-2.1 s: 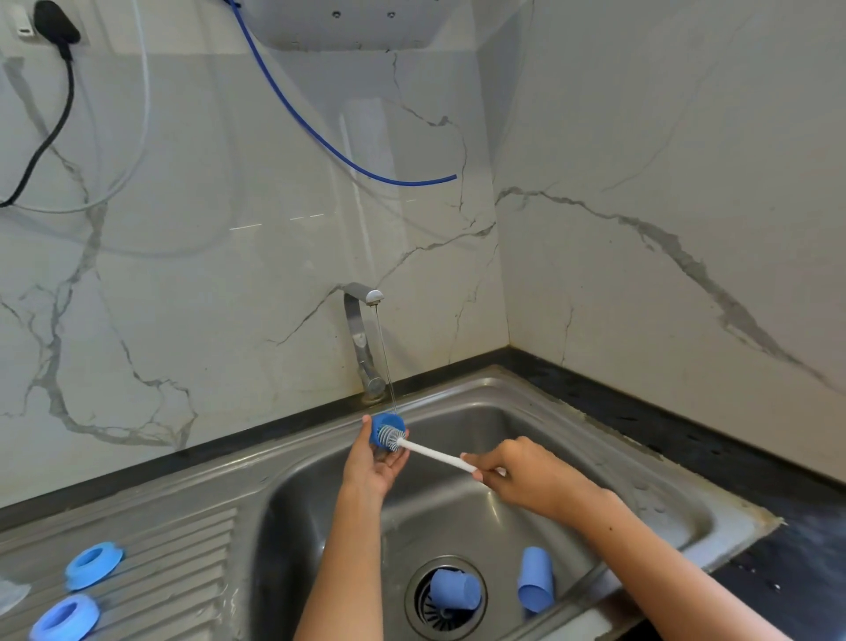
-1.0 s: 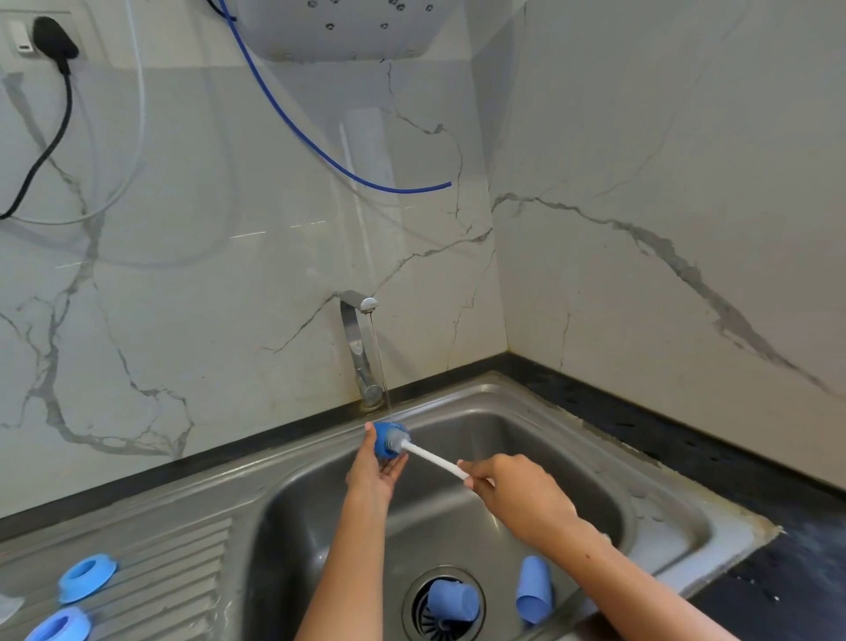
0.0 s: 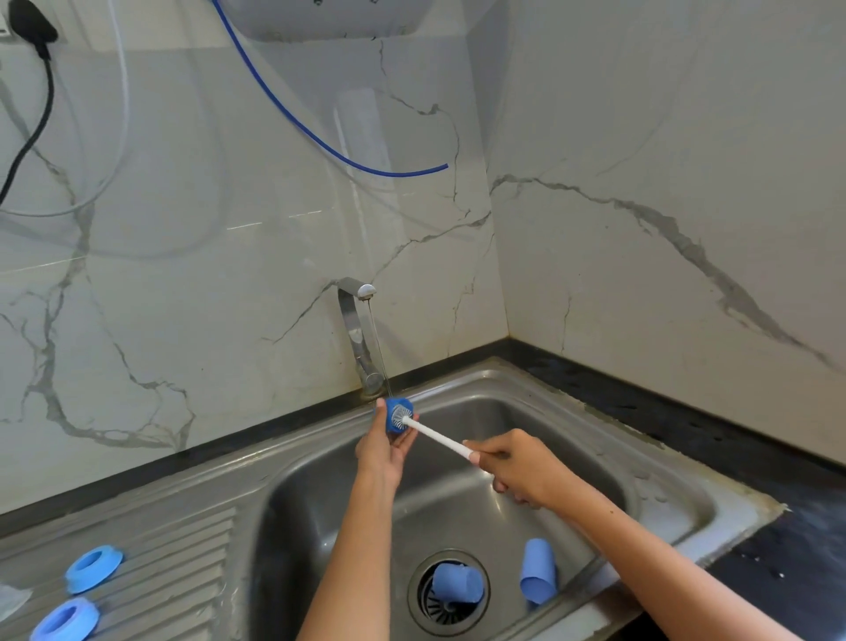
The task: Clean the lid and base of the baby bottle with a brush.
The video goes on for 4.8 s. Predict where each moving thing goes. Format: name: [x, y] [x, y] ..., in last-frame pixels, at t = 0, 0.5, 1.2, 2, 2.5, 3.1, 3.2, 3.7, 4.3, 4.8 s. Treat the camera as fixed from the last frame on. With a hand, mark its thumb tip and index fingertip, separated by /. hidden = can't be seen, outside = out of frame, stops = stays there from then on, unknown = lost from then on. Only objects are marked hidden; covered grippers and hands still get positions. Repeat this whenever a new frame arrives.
white and grey bottle brush: [467, 453] [471, 449] [485, 448] [475, 444] [472, 448] [464, 455] [455, 443] [455, 453] [471, 442] [462, 438]
dark blue dome lid: [397, 414] [396, 416] [371, 419] [388, 417] [390, 420] [391, 427] [393, 420] [387, 430] [409, 416] [395, 403]
left hand: [390, 402]/[397, 411] [396, 402]/[403, 408] [368, 406]/[375, 410] [387, 411]/[386, 418] [391, 411]/[388, 422] [385, 418]/[385, 429] [384, 413]/[390, 420] [377, 412]/[388, 417] [406, 407]/[412, 409] [393, 401]/[400, 399]
right hand: [470, 453]/[458, 442] [477, 454]/[465, 445] [492, 444]/[478, 439] [482, 446]/[467, 437] [477, 453]/[470, 462] [468, 454]/[451, 435] [462, 445]/[447, 426] [464, 453]/[447, 432] [477, 444]/[464, 425] [469, 439]/[455, 420]

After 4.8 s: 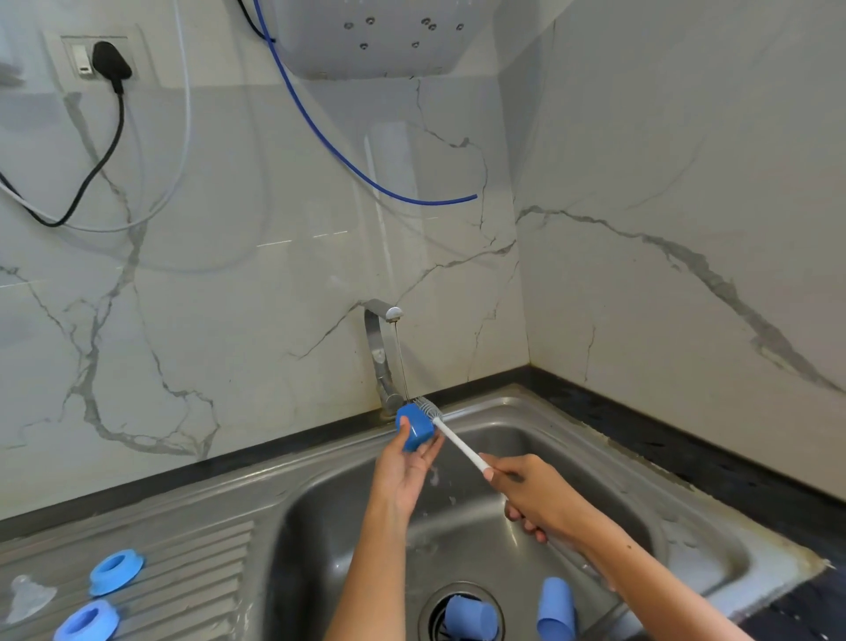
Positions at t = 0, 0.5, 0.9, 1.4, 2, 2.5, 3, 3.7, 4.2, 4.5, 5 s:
white and grey bottle brush: [482, 465] [480, 469] [498, 471] [501, 478] [492, 482] [495, 471] [485, 489] [475, 489] [489, 478] [493, 483] [484, 479]
dark blue dome lid: [415, 426] [420, 440] [409, 439] [403, 441] [418, 446] [390, 440] [412, 450] [400, 449] [415, 429] [416, 451] [416, 440]
left hand: [414, 423]/[420, 422] [427, 427]/[425, 423] [419, 431]/[413, 426] [428, 446]/[398, 430] [447, 455]/[428, 435] [373, 430]/[396, 440] [398, 430]/[411, 437] [399, 426]/[401, 426] [411, 421]/[415, 424] [414, 428]/[412, 448] [410, 422]/[419, 440]
right hand: [490, 467]/[476, 446] [487, 472]/[473, 450] [504, 472]/[487, 451] [506, 482]/[490, 478] [498, 484]/[481, 459] [504, 465]/[487, 461] [488, 488]/[470, 490] [480, 484]/[466, 486] [492, 472]/[485, 489] [496, 479]/[483, 462] [491, 481]/[477, 459]

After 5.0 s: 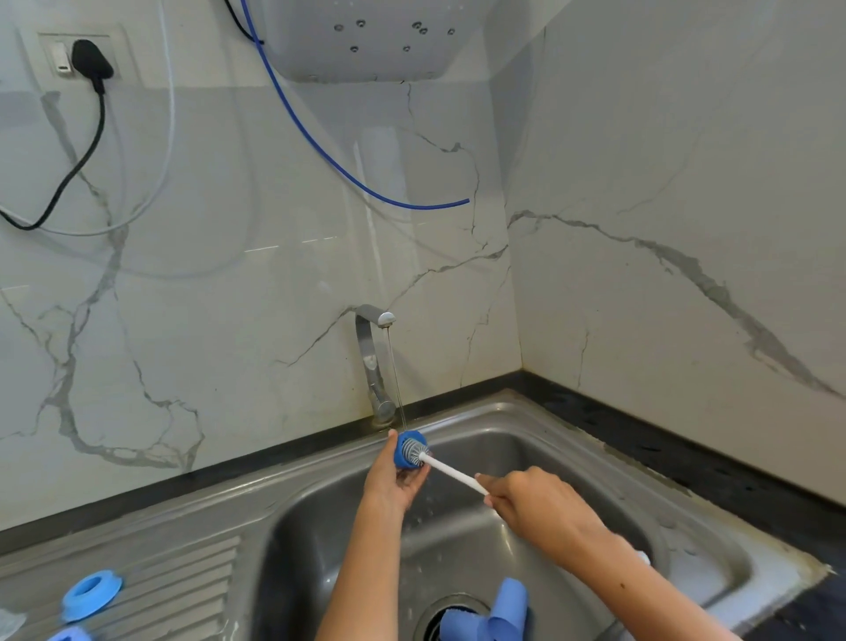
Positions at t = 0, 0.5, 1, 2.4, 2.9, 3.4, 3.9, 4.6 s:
white and grey bottle brush: [480, 488] [479, 487] [512, 485] [415, 568] [354, 555] [351, 567] [346, 572] [534, 504]
dark blue dome lid: [410, 448] [410, 450] [397, 463] [361, 550] [238, 526] [177, 549] [177, 552] [159, 559]
left hand: [403, 430]/[412, 448] [402, 430]/[408, 444] [386, 449]/[396, 456] [371, 565]/[359, 535] [260, 517]/[229, 505] [191, 542]/[167, 529] [186, 530]/[152, 516] [220, 510]/[211, 490]
right hand: [487, 490]/[473, 467] [486, 486]/[467, 459] [520, 489]/[503, 482] [427, 567]/[420, 563] [365, 562]/[342, 574] [361, 578]/[346, 587] [352, 578]/[340, 581] [540, 513]/[531, 531]

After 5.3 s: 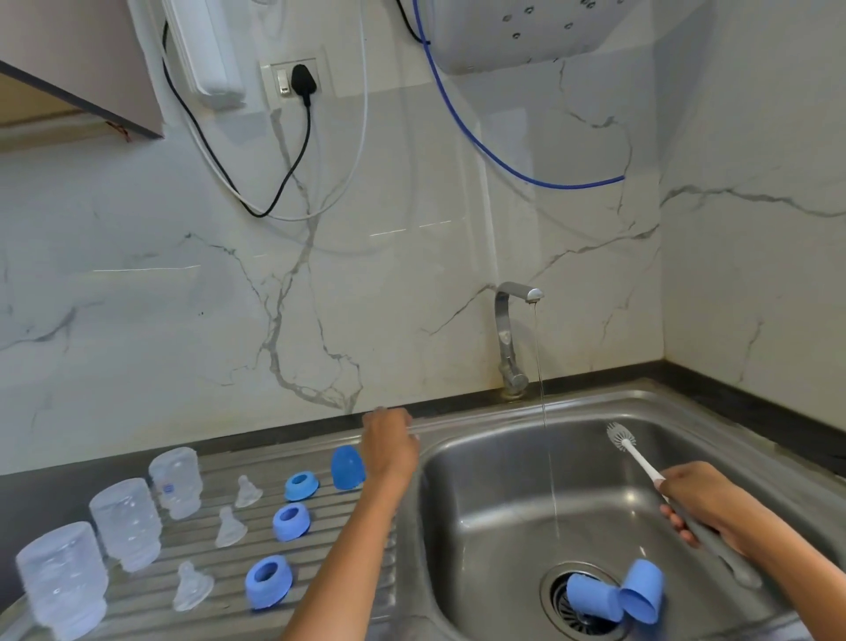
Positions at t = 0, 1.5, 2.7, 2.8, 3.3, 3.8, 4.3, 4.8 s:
white and grey bottle brush: [660, 484] [627, 472] [608, 480] [610, 478] [616, 471] [616, 468] [614, 461] [620, 467]
light blue cylindrical cap: [594, 597] [509, 445] [522, 432] [527, 426] [528, 421] [531, 415] [526, 412] [521, 433]
left hand: [407, 429]/[408, 416] [509, 429]/[510, 443] [532, 416]/[532, 418] [534, 408]/[536, 409] [526, 405]/[527, 411] [519, 408]/[528, 407] [522, 401]/[526, 408] [517, 411]/[515, 433]
right hand: [667, 490]/[658, 504] [638, 474]/[617, 458] [614, 475]/[593, 462] [620, 473]/[598, 462] [622, 470]/[602, 473] [627, 462]/[612, 461] [621, 464]/[606, 452] [619, 457]/[601, 432]

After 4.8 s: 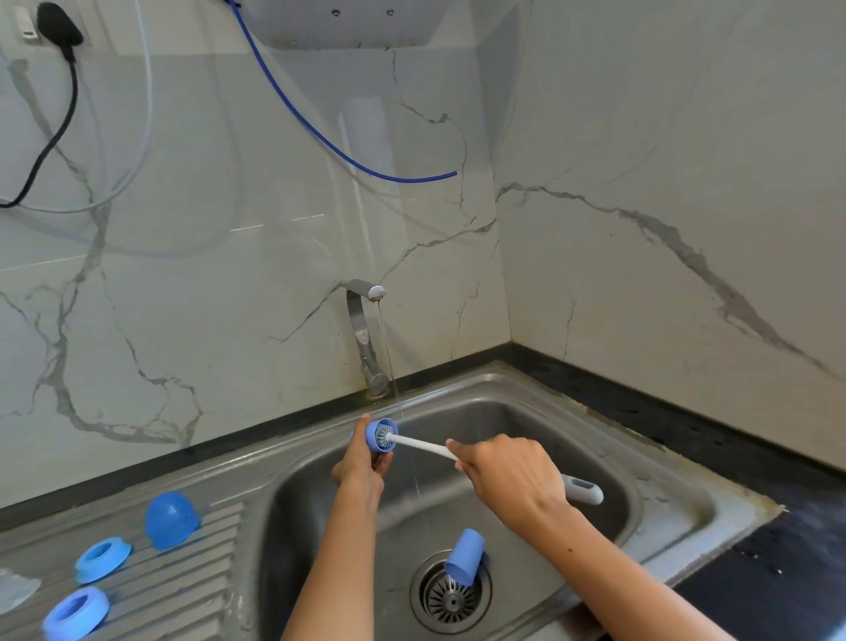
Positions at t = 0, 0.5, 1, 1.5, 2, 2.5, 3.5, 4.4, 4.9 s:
white and grey bottle brush: [463, 457] [468, 459] [467, 459] [476, 454] [478, 455] [484, 453] [492, 453] [472, 448] [469, 448]
light blue cylindrical cap: [381, 435] [384, 427] [380, 432] [391, 426] [395, 431] [397, 430] [391, 433] [397, 421] [400, 418]
left hand: [373, 415]/[374, 437] [372, 409]/[382, 424] [367, 416]/[372, 435] [377, 412]/[390, 421] [390, 420]/[395, 431] [391, 417]/[397, 429] [392, 420]/[392, 419] stops
right hand: [461, 448]/[446, 425] [464, 453]/[454, 441] [468, 450]/[462, 445] [480, 448]/[474, 444] [477, 451]/[471, 444] [483, 445]/[472, 434] [490, 453]/[479, 440] [479, 446]/[464, 437] [474, 446]/[459, 434]

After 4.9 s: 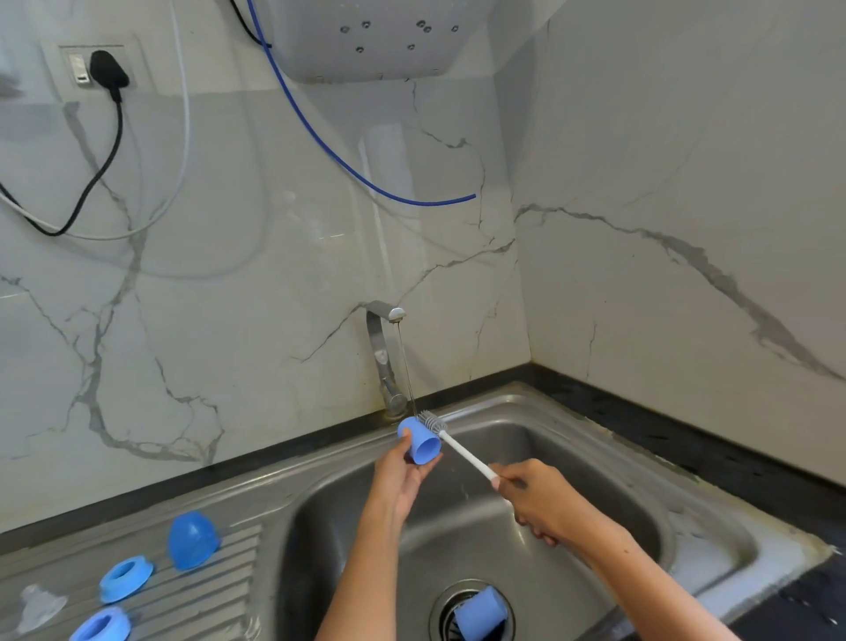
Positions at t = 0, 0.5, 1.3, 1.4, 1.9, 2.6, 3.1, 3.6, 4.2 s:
white and grey bottle brush: [490, 474] [485, 485] [475, 476] [472, 474] [474, 475] [480, 468] [478, 463] [481, 476] [479, 477]
light blue cylindrical cap: [419, 440] [396, 444] [405, 439] [410, 440] [407, 428] [413, 445] [417, 442] [400, 439] [415, 450]
left hand: [410, 436]/[418, 440] [395, 430]/[399, 434] [389, 426]/[407, 430] [407, 420]/[419, 428] [400, 419]/[412, 418] [408, 436]/[411, 434] [408, 434]/[411, 438] [391, 430]/[401, 432] [406, 430]/[415, 436]
right hand: [496, 473]/[480, 459] [492, 484]/[476, 470] [481, 477]/[463, 460] [479, 474]/[462, 458] [480, 474]/[463, 460] [487, 466]/[471, 446] [484, 464]/[467, 449] [490, 473]/[469, 461] [485, 475]/[467, 466]

